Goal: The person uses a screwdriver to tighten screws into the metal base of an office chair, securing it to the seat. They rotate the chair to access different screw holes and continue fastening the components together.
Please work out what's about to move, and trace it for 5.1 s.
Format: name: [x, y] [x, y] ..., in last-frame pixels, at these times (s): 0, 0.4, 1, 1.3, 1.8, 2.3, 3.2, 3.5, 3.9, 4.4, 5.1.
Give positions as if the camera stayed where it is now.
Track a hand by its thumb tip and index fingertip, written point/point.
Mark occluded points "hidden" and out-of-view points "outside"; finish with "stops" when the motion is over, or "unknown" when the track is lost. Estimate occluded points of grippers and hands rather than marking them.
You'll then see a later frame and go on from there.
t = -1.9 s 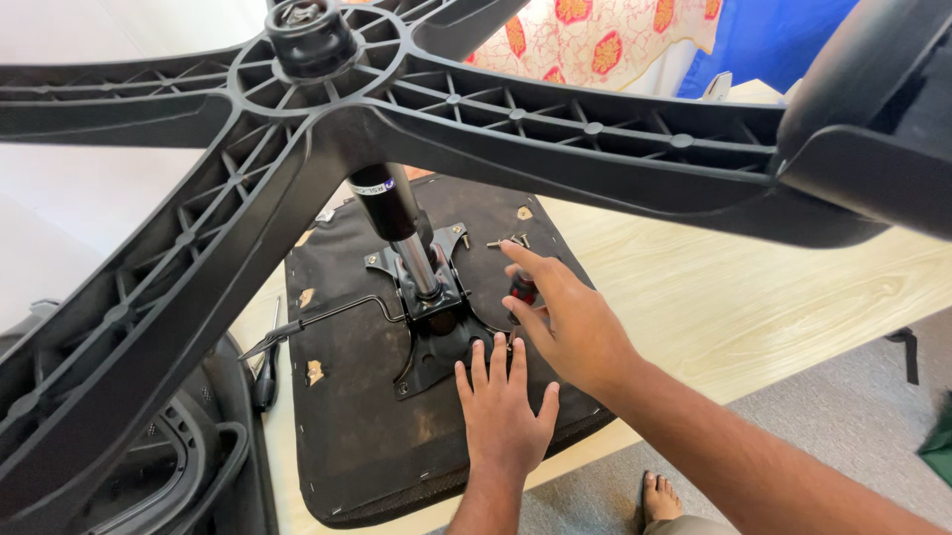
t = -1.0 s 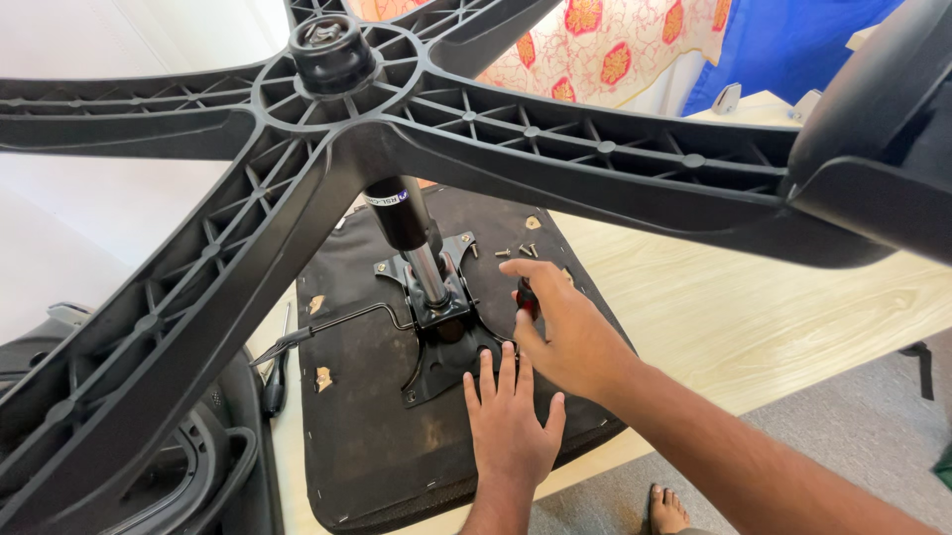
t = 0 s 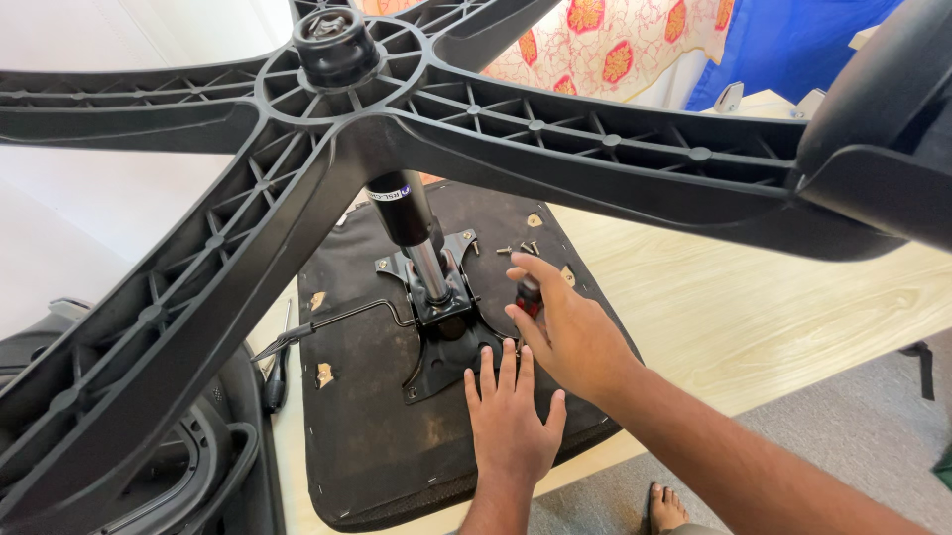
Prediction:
red and black screwdriver: [528, 303] [523, 305] [528, 302] [520, 307] [525, 310] [519, 313] [515, 321] [512, 324] [515, 321] [514, 314] [506, 325]
right hand: [515, 314]/[523, 260] [518, 319]/[511, 271] [511, 312]/[518, 265] [504, 320]/[502, 270] [513, 324]/[512, 279] [512, 336]/[503, 276] [499, 337]/[497, 288] [503, 345]/[493, 285] [508, 340]/[502, 279] [499, 328]/[496, 269] [488, 340]/[487, 280]

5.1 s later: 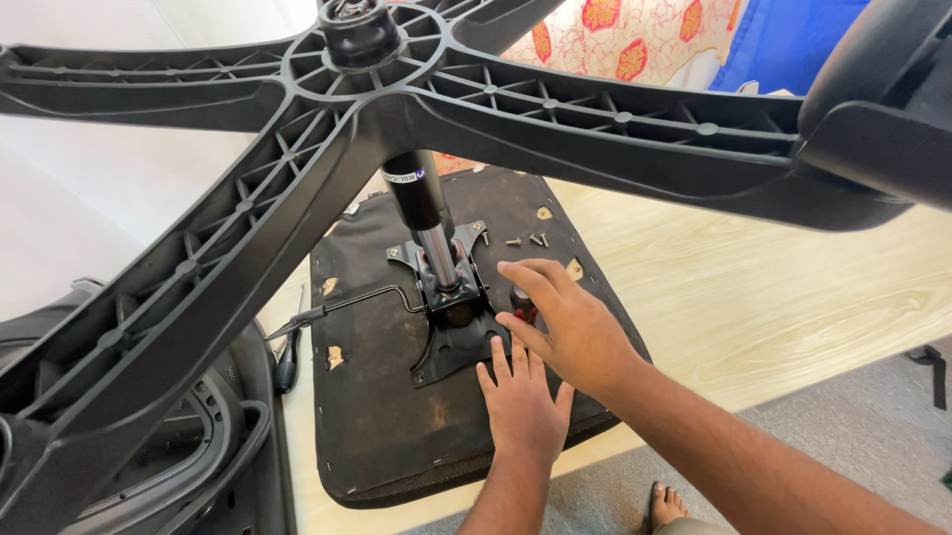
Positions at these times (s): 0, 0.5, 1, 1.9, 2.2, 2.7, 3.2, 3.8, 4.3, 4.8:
right hand: [504, 322]/[505, 263] [512, 316]/[515, 256] [522, 306]/[518, 253] [502, 325]/[506, 276] [508, 331]/[506, 276] [515, 325]/[507, 277] [514, 321]/[509, 265] [518, 320]/[515, 270] [515, 324]/[509, 271] [518, 316]/[507, 267]

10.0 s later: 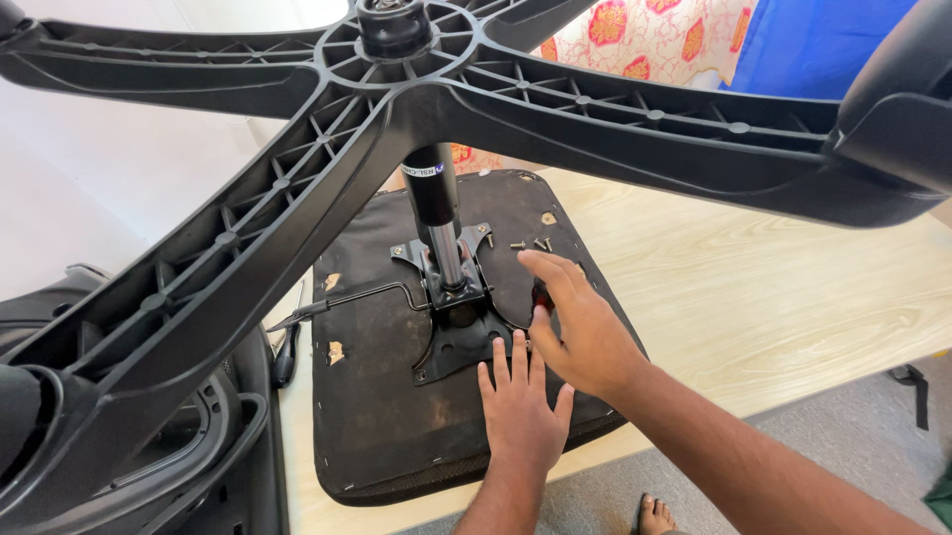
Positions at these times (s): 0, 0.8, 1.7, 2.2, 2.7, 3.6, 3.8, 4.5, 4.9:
red and black screwdriver: [540, 299] [602, 315] [662, 404] [604, 303] [554, 259] [656, 331] [672, 356] [576, 405] [496, 412]
black office chair seat with wheeled base: [454, 284] [472, 282] [466, 290] [466, 283] [470, 258] [471, 273] stops
small metal screw: [547, 244] [547, 244] [547, 244] [547, 244] [548, 236] [605, 291] [612, 334] [510, 377] [398, 379]
left hand: [567, 387]/[531, 342] [566, 390]/[540, 349] [566, 406]/[525, 399] [636, 371]/[570, 325] [657, 399]/[582, 330] [630, 369]/[578, 340] [583, 365]/[555, 346] [500, 376]/[510, 376] [395, 381]/[400, 378]
right hand: [529, 309]/[522, 252] [583, 320]/[579, 294] [678, 418]/[622, 367] [610, 319]/[602, 300] [557, 268]/[541, 246] [603, 307]/[595, 293] [619, 339]/[585, 311] [522, 374]/[515, 298] [470, 456]/[472, 381]

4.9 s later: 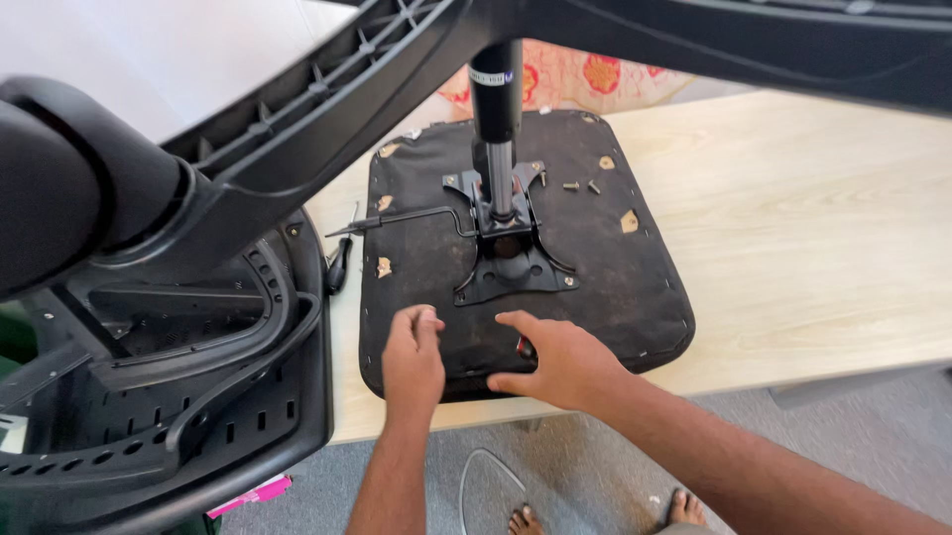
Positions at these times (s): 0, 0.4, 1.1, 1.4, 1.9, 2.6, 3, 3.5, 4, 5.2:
red and black screwdriver: [527, 348] [580, 382] [563, 285] [572, 266] [574, 263] [583, 268] [608, 292] [588, 230] [586, 233] [574, 221]
black office chair seat with wheeled base: [503, 218] [477, 218] stops
small metal screw: [433, 312] [426, 296] [425, 287] [426, 290] [434, 293] [426, 288] [441, 302] hidden hidden hidden
left hand: [431, 314]/[435, 313] [428, 300]/[426, 299] [429, 291]/[424, 292] [429, 291]/[426, 295] [431, 292]/[427, 297] [430, 292]/[428, 294] [435, 302]/[437, 302] [477, 314]/[477, 337] [539, 284]/[527, 271] [558, 282]/[551, 277]
right hand: [498, 386]/[505, 318] [499, 399]/[493, 335] [539, 295]/[553, 271] [550, 266]/[560, 261] [553, 264]/[568, 264] [564, 270]/[573, 266] [614, 213]/[617, 230] [623, 166]/[614, 185] [617, 172]/[605, 196] [574, 206]/[582, 150]

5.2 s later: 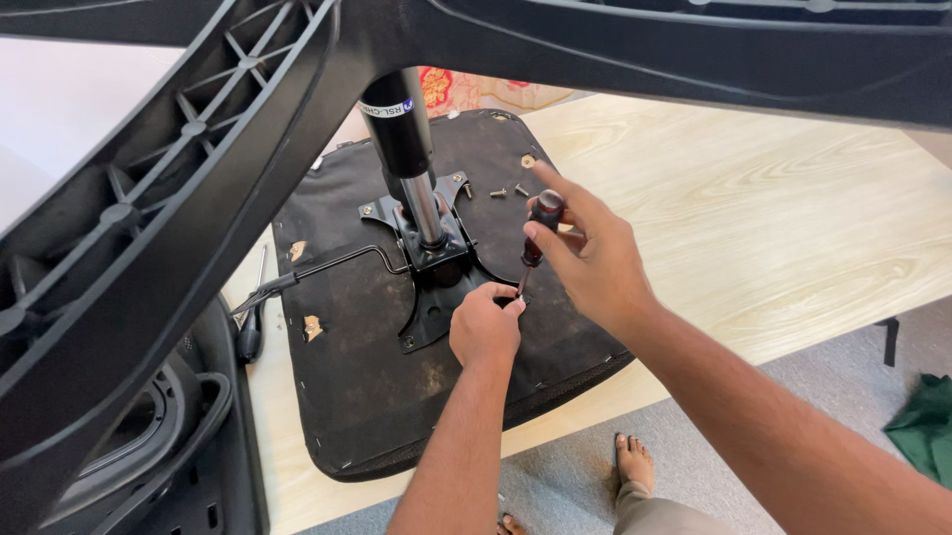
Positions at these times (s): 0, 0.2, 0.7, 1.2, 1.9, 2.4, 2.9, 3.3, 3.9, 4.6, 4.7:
red and black screwdriver: [534, 247] [533, 248] [528, 241] [530, 242] [480, 277] [539, 233] [531, 234] [531, 231] [524, 229] [528, 238] [526, 238]
left hand: [519, 304]/[512, 298] [515, 302]/[500, 294] [398, 328]/[393, 333] [401, 327]/[400, 333] [400, 325]/[398, 331] [401, 325]/[399, 333] [401, 326]/[401, 334] [402, 325]/[402, 335] [454, 331]/[398, 335] stops
right hand: [531, 230]/[534, 169] [533, 233]/[533, 173] [530, 223]/[530, 172] [534, 223]/[530, 166] [453, 279]/[471, 260] [543, 218]/[577, 161] [538, 217]/[553, 162] [543, 208]/[547, 153] [525, 223]/[532, 167] [544, 219]/[540, 164] [525, 223]/[531, 172]

